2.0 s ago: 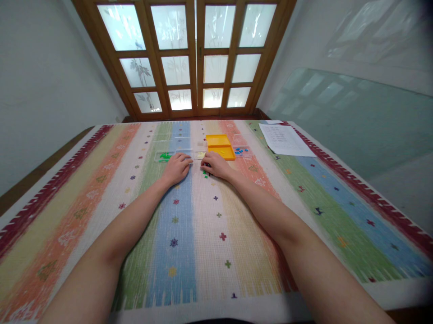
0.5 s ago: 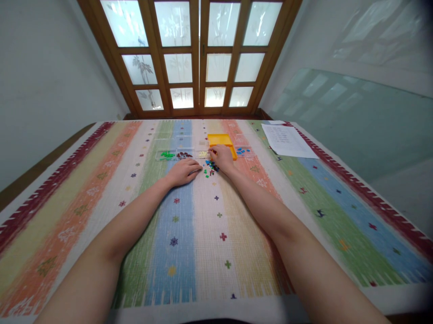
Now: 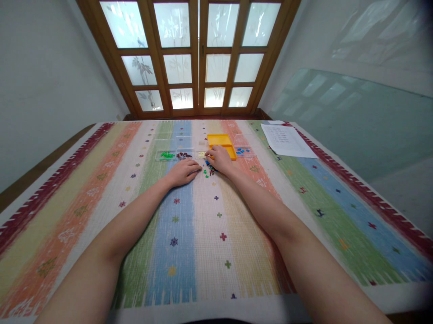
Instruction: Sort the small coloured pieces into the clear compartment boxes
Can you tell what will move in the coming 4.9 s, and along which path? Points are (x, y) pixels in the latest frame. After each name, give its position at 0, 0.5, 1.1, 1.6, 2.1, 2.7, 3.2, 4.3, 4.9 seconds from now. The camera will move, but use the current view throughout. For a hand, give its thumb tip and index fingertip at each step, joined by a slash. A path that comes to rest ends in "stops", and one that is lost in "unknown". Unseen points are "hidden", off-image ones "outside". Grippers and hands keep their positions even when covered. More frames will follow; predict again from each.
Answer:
small pale yellow piece: hidden hidden hidden (204, 167) (206, 157) hidden hidden hidden hidden
small dark brown piece: hidden hidden hidden hidden hidden (195, 167) (182, 157) hidden hidden
left hand: (198, 173)/(204, 171) (198, 173)/(204, 171) (196, 173)/(202, 172) (195, 172)/(199, 172) (195, 172)/(198, 172) (194, 170)/(196, 169) (182, 158)/(184, 157) (195, 168)/(199, 164) (203, 180)/(206, 181)
right hand: (206, 156)/(206, 157) (207, 157)/(206, 158) (208, 158)/(207, 159) (207, 170)/(205, 170) (209, 159)/(207, 159) (210, 151)/(206, 148) (211, 153)/(207, 153) (212, 153)/(208, 153) (212, 160)/(210, 161)

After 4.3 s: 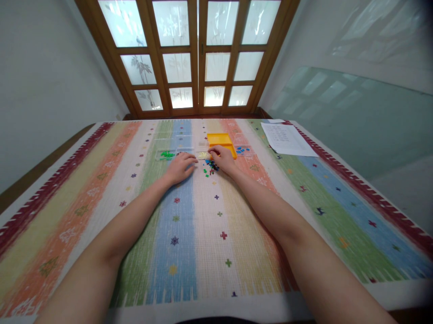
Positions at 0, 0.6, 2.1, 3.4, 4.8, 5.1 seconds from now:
small blue piece: hidden hidden hidden (206, 165) (223, 150) (242, 147)
left hand: (195, 167)/(199, 164) (203, 179)/(207, 180) (195, 171)/(199, 172) stops
right hand: (212, 153)/(208, 152) (212, 159)/(210, 161) (207, 165)/(207, 167) (208, 167)/(205, 167) (224, 150)/(220, 152) (244, 143)/(241, 148)

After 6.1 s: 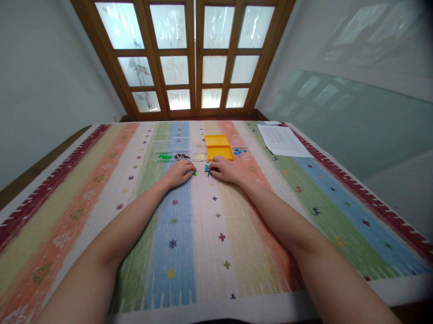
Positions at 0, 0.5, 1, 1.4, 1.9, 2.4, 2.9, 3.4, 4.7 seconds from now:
left hand: (193, 172)/(197, 173) (202, 178)/(207, 177) (201, 178)/(206, 177) (198, 176)/(204, 176) (198, 175)/(203, 176) (197, 174)/(202, 174) (196, 174)/(198, 175) (176, 156)/(178, 155) (196, 166)/(196, 166)
right hand: (211, 171)/(209, 171) (212, 173)/(211, 173) (211, 171)/(211, 172) (210, 161)/(211, 162) (207, 157)/(205, 152) (209, 154)/(207, 152) (211, 158)/(208, 159) (215, 161)/(211, 161) (203, 164)/(205, 166)

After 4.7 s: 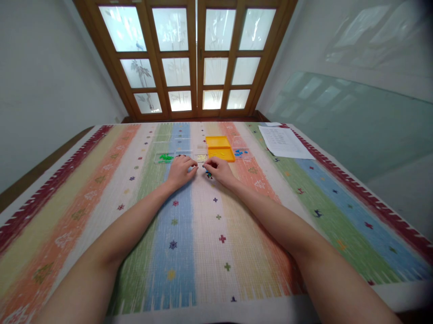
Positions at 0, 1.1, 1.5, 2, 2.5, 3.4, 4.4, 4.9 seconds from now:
small dark brown piece: (203, 166) (200, 166) (200, 166) (199, 166) (182, 158) hidden hidden hidden
small blue piece: hidden hidden hidden hidden hidden hidden (211, 163) (242, 149)
left hand: (197, 167)/(197, 167) (200, 170)/(200, 170) (200, 170)/(199, 169) (199, 168)/(199, 169) (180, 158)/(182, 159) (198, 171)/(199, 170) (191, 172)/(195, 172) (194, 173)/(196, 173)
right hand: (204, 165)/(206, 168) (201, 167)/(203, 170) (202, 167)/(204, 170) (200, 166)/(202, 170) (206, 168)/(205, 170) (212, 161)/(212, 165) (213, 163)/(212, 164) (245, 149)/(243, 151)

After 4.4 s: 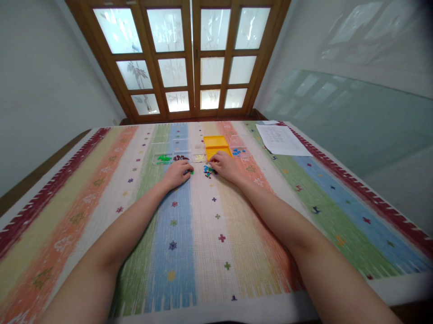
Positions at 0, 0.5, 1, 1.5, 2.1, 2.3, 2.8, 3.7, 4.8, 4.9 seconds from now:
small green piece: (192, 172) (193, 171) (179, 159) (164, 155) hidden hidden hidden hidden hidden hidden
small blue piece: (209, 163) (240, 148) (235, 150) hidden hidden hidden hidden hidden hidden hidden
left hand: (190, 172)/(194, 172) (192, 173)/(194, 173) (179, 161)/(180, 160) (163, 155)/(163, 155) (171, 158)/(173, 157) (182, 164)/(184, 164) (189, 170)/(191, 170) (192, 173)/(195, 172) stops
right hand: (211, 163)/(210, 164) (243, 148)/(241, 149) (238, 149)/(235, 151) (232, 151)/(229, 152) (210, 169)/(209, 170) (211, 168)/(208, 167) (209, 171)/(208, 170) (208, 169)/(208, 171) (233, 149)/(229, 148) (223, 159)/(219, 160)

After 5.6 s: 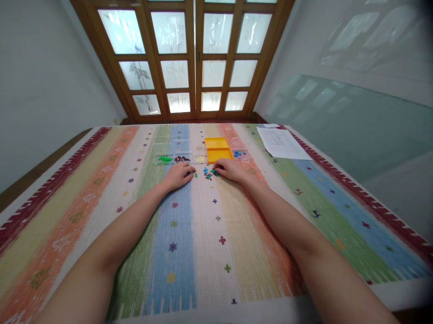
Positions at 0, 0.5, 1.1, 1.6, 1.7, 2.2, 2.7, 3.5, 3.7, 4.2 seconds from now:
small dark brown piece: (214, 168) (206, 166) (203, 168) (193, 163) (186, 160) (179, 158) hidden hidden hidden hidden
left hand: (193, 175)/(196, 173) (198, 169)/(199, 170) (201, 170)/(201, 171) (192, 165)/(192, 165) (186, 161)/(186, 162) (178, 159)/(177, 161) (183, 162)/(183, 163) (199, 175)/(200, 174) (202, 177)/(204, 176) (198, 171)/(199, 171)
right hand: (217, 170)/(215, 171) (206, 165)/(207, 167) (203, 169)/(205, 170) (206, 166)/(209, 166) (206, 166)/(208, 166) (213, 163)/(213, 164) (216, 169)/(214, 169) (209, 168)/(207, 169) stops

